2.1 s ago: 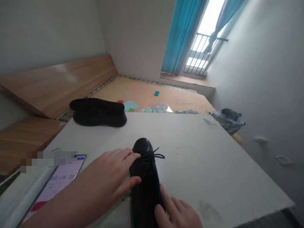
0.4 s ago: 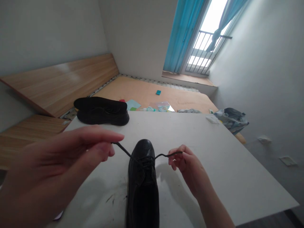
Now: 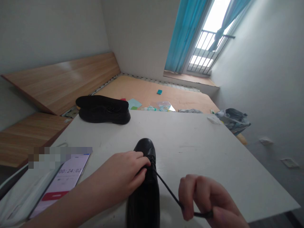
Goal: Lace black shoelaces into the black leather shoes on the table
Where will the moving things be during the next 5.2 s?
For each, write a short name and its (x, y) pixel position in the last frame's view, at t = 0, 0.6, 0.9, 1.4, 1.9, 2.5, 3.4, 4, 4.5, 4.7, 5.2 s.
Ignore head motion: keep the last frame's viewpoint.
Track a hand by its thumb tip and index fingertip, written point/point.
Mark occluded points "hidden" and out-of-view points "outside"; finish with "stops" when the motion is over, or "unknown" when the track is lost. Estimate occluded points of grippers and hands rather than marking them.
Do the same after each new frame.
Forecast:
black leather shoe: (144, 186) (143, 190) (142, 189) (142, 189) (141, 188) (141, 188) (142, 189) (138, 190) (142, 190) (142, 190) (141, 192)
black shoelace: (164, 182) (152, 179) (138, 179) (159, 183) (148, 164) (153, 159) (148, 166) (155, 157) (146, 176) (160, 185) (152, 175)
left hand: (145, 168)/(149, 170) (147, 187)/(144, 188) (135, 155)/(116, 178) (148, 170)/(144, 173) (140, 149)/(135, 167) (130, 170)/(127, 180) (145, 160)/(142, 166) (129, 137)/(123, 153) (138, 157)/(141, 158) (143, 160)/(141, 161) (144, 163)/(147, 162)
right hand: (213, 210)/(209, 216) (154, 189)/(149, 175) (153, 191)/(156, 197) (176, 167)/(171, 179) (153, 162)/(150, 167) (167, 146)/(169, 165) (153, 158)/(151, 160) (183, 141)/(187, 158) (156, 178)/(158, 193) (154, 155)/(153, 159) (153, 161)/(152, 159)

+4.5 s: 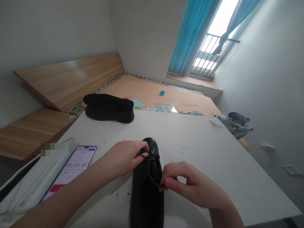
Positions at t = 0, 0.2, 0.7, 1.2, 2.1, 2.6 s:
black leather shoe: (147, 185) (147, 186) (147, 187) (147, 190) (147, 190) (147, 194)
black shoelace: (152, 172) (164, 182) (157, 172) (160, 156) (180, 141) (183, 145)
left hand: (144, 155)/(146, 156) (148, 157)/(146, 158) (150, 160)/(152, 159) (149, 162)/(149, 160) (135, 134)/(133, 144) (157, 164)/(151, 180)
right hand: (162, 174)/(164, 188) (159, 154)/(157, 157) (158, 158)/(157, 157) (168, 153)/(173, 161) (226, 148)/(227, 161) (206, 142)/(200, 151)

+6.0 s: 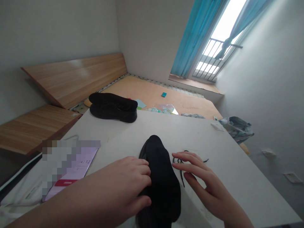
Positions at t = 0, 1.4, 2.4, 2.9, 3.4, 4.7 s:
black leather shoe: (148, 190) (146, 202) (146, 202) (146, 202) (145, 196) (114, 130)
black shoelace: (183, 163) (183, 163) (225, 142) (154, 160) (156, 172) hidden
black insole: (163, 179) (164, 183) (167, 185) (166, 194) (166, 186) (116, 115)
left hand: (152, 201)/(154, 196) (153, 175)/(168, 160) (155, 178)/(161, 163) (152, 186)/(155, 177) (152, 175)/(154, 175) (143, 184)/(148, 164)
right hand: (185, 175)/(170, 165) (178, 212)/(156, 194) (228, 139)/(227, 151) (160, 171)/(158, 171) (178, 188)/(173, 159) (130, 137)/(137, 126)

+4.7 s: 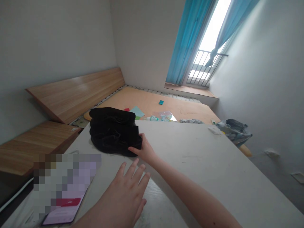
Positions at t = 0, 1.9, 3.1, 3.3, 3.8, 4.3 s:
black leather shoe: (114, 143) (104, 140) stops
black leather shoe: (114, 122) (160, 192) (155, 183) (153, 182) (160, 191) (159, 189)
black insole: (115, 130) (99, 127) stops
black insole: (112, 114) (160, 182) (161, 181) (161, 181) (188, 188) (177, 186)
black shoelace: hidden (154, 178) (198, 178) (196, 176) stops
left hand: (144, 197)/(148, 175) (154, 189)/(155, 165) (145, 187)/(156, 174) (144, 185)/(153, 177) (146, 187)/(148, 179) (156, 169)/(162, 164)
right hand: (129, 149)/(136, 138) outside/(171, 199) (199, 173)/(196, 164) (193, 173)/(190, 159) (181, 166)/(187, 174) (176, 181)/(176, 178)

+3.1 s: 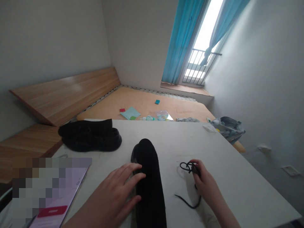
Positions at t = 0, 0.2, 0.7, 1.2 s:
black leather shoe: (140, 187) (138, 186) (147, 193) (146, 192)
black insole: (151, 184) (151, 184) (179, 188) (169, 187)
left hand: (134, 190)/(146, 176) (133, 188)/(143, 179) (135, 190)/(138, 182) (147, 171)/(153, 165)
right hand: (193, 171)/(189, 163) (186, 172)/(183, 158) (172, 166)/(178, 173) (168, 181)/(168, 178)

